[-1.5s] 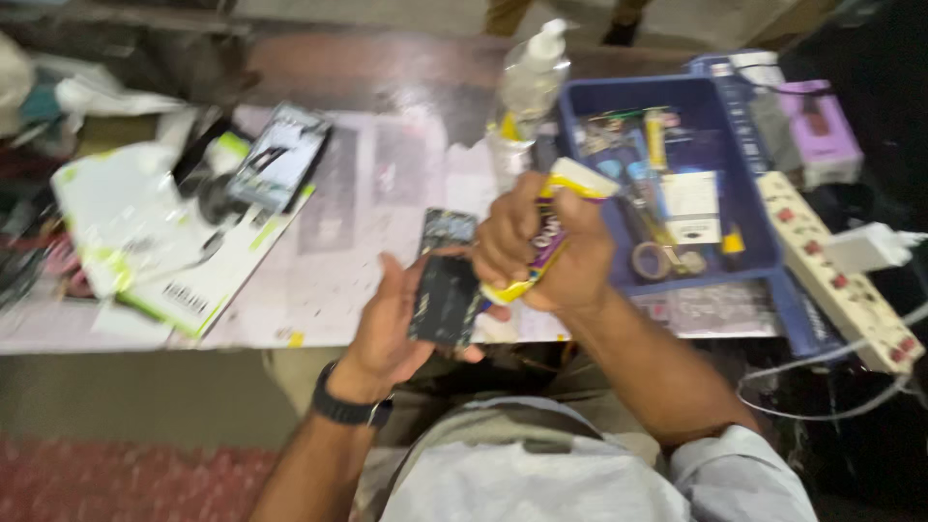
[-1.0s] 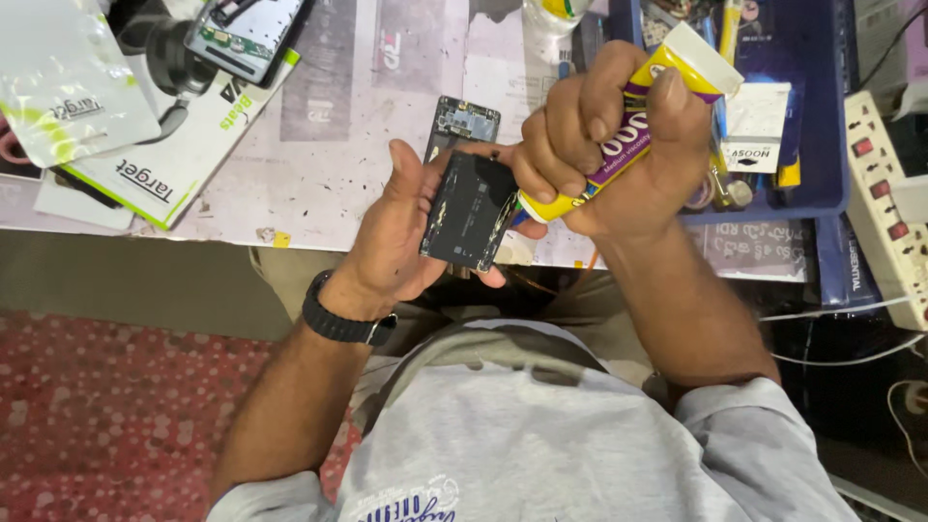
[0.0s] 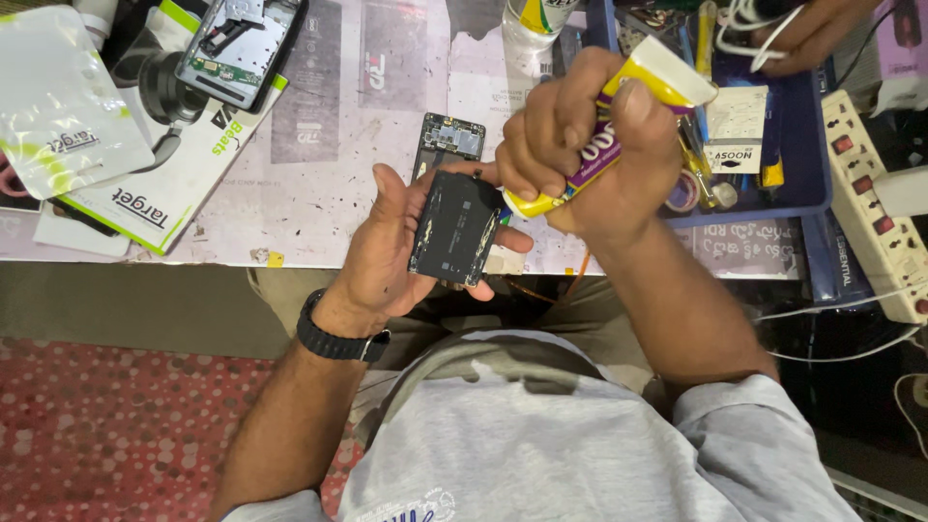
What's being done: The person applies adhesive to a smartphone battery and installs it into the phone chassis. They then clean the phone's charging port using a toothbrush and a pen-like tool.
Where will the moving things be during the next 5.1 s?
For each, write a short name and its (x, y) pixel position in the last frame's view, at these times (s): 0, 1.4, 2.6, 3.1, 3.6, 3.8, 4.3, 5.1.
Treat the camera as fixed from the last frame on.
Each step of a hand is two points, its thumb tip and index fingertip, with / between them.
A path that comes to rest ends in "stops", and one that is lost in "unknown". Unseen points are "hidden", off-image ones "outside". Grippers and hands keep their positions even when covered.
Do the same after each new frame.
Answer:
black phone battery: (455, 228) (314, 198) (329, 180) stops
yellow T7000 glue tube: (606, 136) (732, 162) (637, 174) (614, 167) (614, 171) (615, 170) (646, 175) (663, 191)
small white glue cap: hidden (551, 227) (534, 190) (523, 199) (526, 200) (525, 198) (510, 200) (509, 196)
left hand: (370, 165)/(499, 168) (292, 144)/(271, 162) (551, 192)/(550, 179) (532, 205)/(537, 201) (536, 209)/(539, 199) (537, 209)/(539, 197) (523, 208)/(524, 201) (510, 198)/(516, 204)
right hand: (647, 90)/(585, 138) (818, 93)/(737, 134) (662, 170)/(617, 139) (627, 171)/(590, 144) (621, 175)/(589, 148) (622, 177)/(589, 151) (621, 189)/(611, 150) (613, 204)/(622, 161)

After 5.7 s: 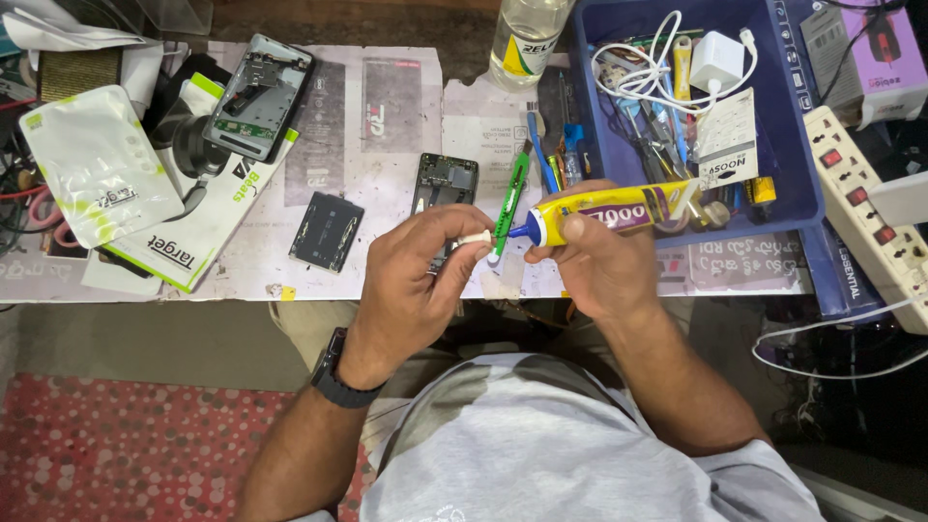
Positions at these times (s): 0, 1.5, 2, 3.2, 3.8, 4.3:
yellow T7000 glue tube: (609, 212) (579, 210) stops
left hand: (483, 243)/(482, 227) (490, 259)/(490, 240) stops
right hand: (574, 224)/(560, 199) (574, 218)/(543, 210) stops

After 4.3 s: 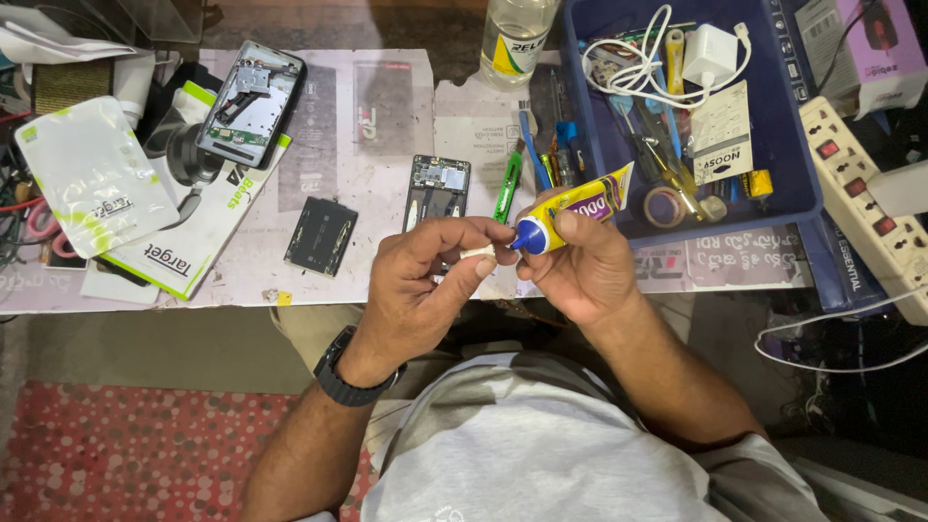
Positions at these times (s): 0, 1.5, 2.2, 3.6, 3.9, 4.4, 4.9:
black phone battery: (322, 235) (322, 235) (322, 235) (322, 235) (322, 235) (322, 235) (314, 260)
yellow T7000 glue tube: (573, 210) (607, 245) (599, 245) (605, 155) stops
small white glue cap: (478, 251) (485, 253) hidden (565, 210) stops
left hand: (488, 261)/(488, 244) (498, 257)/(500, 241) (510, 240)/(499, 249) (333, 241)/(298, 210) (345, 268)/(292, 220) (305, 294)/(256, 238) (353, 310)/(267, 259)
right hand: (570, 218)/(541, 209) (564, 260)/(569, 222) (557, 253)/(563, 220) (666, 138)/(704, 82) (531, 227)/(539, 174) (369, 245)/(351, 209) (355, 230)/(321, 203)

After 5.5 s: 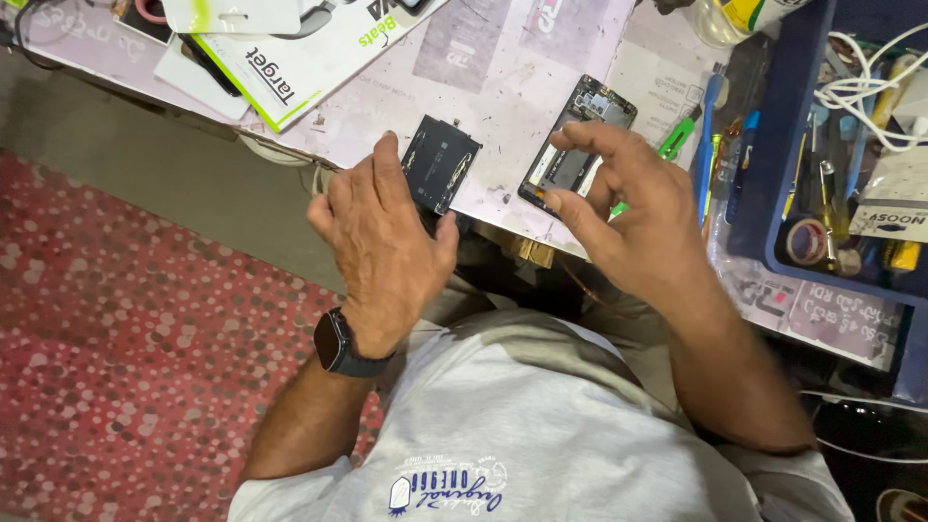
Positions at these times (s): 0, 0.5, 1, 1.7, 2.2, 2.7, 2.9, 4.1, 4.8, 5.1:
black phone battery: (436, 165) (445, 171) (505, 187) (579, 197) (646, 166) (591, 173) (591, 172) (584, 171) (587, 206) (584, 189)
open black phone chassis: (576, 148) (576, 148) (576, 148) (576, 148) (576, 148) (576, 148) (576, 148) (600, 155) (604, 183) (594, 171)
left hand: (451, 217)/(387, 132) (442, 220)/(401, 122) (480, 266)/(488, 148) (546, 258)/(598, 190) (529, 203)/(524, 141) (525, 205)/(535, 152) (526, 207)/(538, 152) (554, 223)/(557, 148) (593, 213)/(599, 185) (588, 198)/(592, 176)
right hand: (552, 201)/(572, 132) (543, 216)/(555, 154) (542, 234)/(622, 155) (571, 238)/(681, 157) (626, 214)/(705, 131) (584, 219)/(637, 127) (581, 217)/(638, 127) (633, 140)/(649, 92) (632, 189)/(636, 123) (618, 216)/(623, 158)

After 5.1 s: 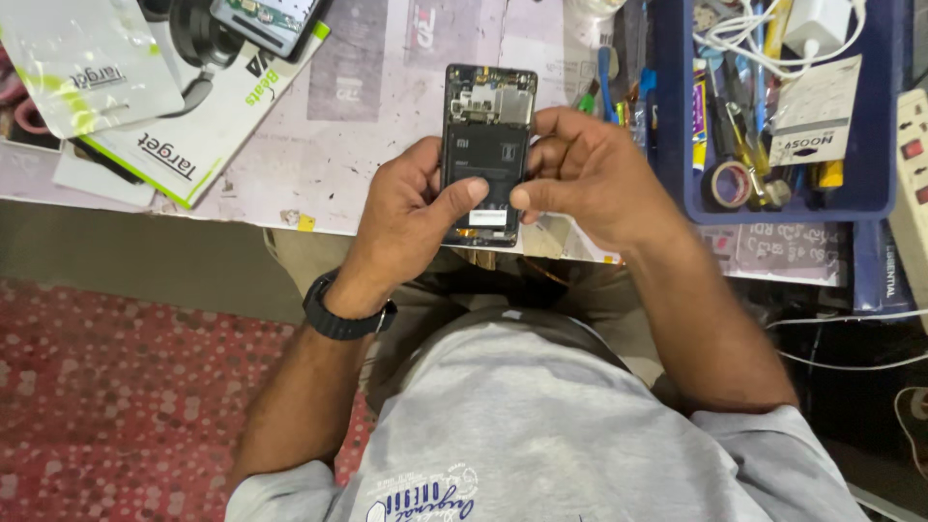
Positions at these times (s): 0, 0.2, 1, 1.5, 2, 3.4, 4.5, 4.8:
black phone battery: (484, 174) (482, 166) (498, 184) (499, 196) (512, 209) (515, 220) (500, 217) (499, 218)
open black phone chassis: (484, 155) (485, 149) (500, 158) (502, 169) (522, 183) (528, 194) (506, 194) (506, 197)
left hand: (482, 184)/(486, 160) (484, 192)/(484, 154) (494, 197)/(485, 168) (492, 189)/(484, 166) (510, 211)/(497, 172) (518, 221)/(509, 181) (487, 165)/(465, 102) (491, 171)/(459, 102)
right hand: (519, 194)/(513, 136) (521, 195)/(512, 142) (519, 206)/(514, 180) (523, 168)/(535, 196) (540, 177)/(530, 158) (540, 174)/(532, 159) (515, 218)/(505, 177) (511, 222)/(505, 190)

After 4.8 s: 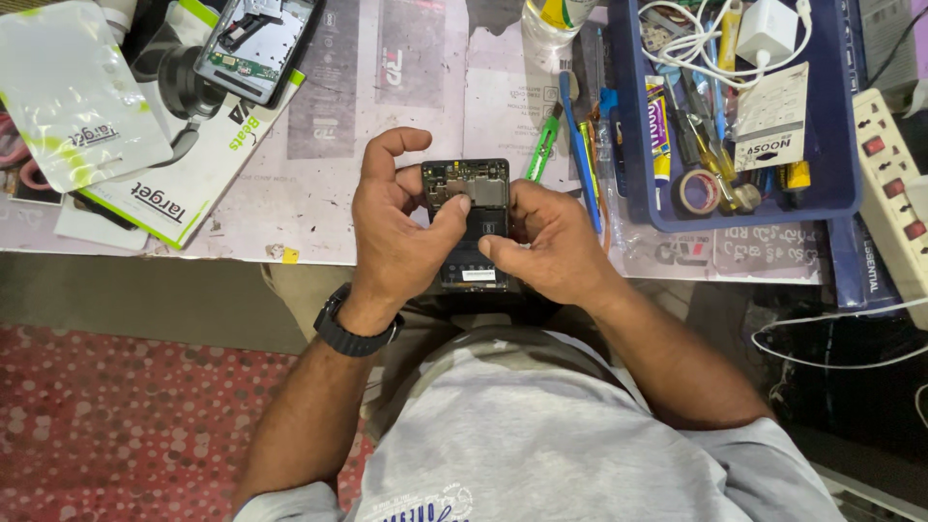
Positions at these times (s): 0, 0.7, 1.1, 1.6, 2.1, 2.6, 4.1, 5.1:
black phone battery: (473, 244) (469, 245) (476, 238) (480, 239) (491, 242) (490, 246) (474, 203) (465, 191)
open black phone chassis: (470, 225) (466, 225) (475, 217) (482, 217) (494, 219) (493, 225) (474, 188) (465, 173)
left hand: (461, 201)/(426, 141) (461, 195)/(419, 140) (454, 211)/(419, 140) (471, 224)/(470, 219) (484, 224)/(472, 223) (483, 229)/(479, 228) (465, 206)/(465, 193) (459, 216)/(453, 182)
right hand: (485, 247)/(478, 217) (482, 246)/(472, 212) (492, 239)/(484, 208) (493, 204)/(479, 190) (493, 190)/(495, 176) (502, 191)/(504, 181) (486, 211)/(476, 187) (495, 215)/(485, 197)

